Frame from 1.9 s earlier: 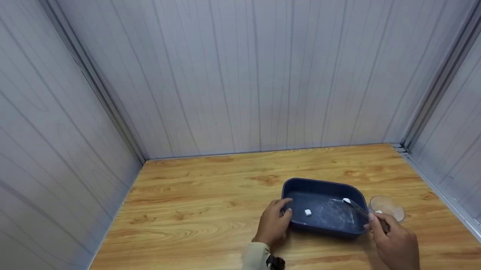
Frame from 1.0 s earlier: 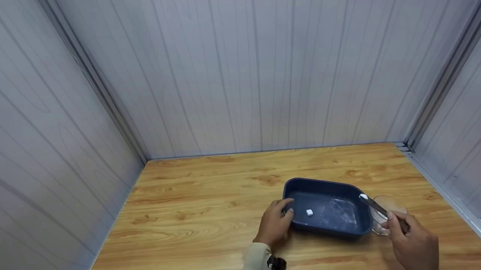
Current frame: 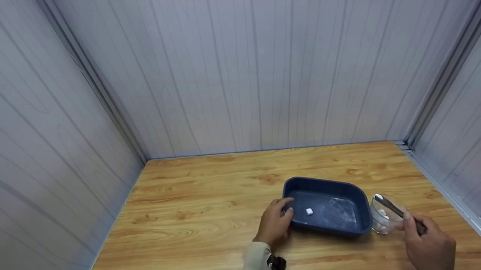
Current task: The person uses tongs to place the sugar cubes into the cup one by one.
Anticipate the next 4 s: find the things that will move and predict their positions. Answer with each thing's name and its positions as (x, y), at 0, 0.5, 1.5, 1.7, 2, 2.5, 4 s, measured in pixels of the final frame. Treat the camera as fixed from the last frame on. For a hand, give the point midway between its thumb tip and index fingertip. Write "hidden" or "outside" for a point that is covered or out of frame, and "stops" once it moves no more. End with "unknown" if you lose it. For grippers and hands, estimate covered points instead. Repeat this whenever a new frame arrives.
metal tongs: (399, 213) (400, 216) (396, 219) (397, 218) (401, 217) (401, 214) (350, 218)
right hand: (404, 213) (406, 215) (402, 217) (403, 217) (409, 216) (410, 215) (355, 217)

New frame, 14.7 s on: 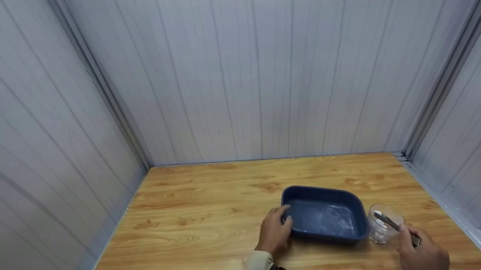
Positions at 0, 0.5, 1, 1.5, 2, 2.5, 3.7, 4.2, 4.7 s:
metal tongs: (397, 228) (393, 228) (391, 228) (391, 228) (392, 228) (397, 228) (376, 229) (360, 239) (354, 244)
right hand: (402, 225) (399, 226) (396, 226) (397, 227) (398, 227) (404, 227) (385, 226) (367, 234) (360, 239)

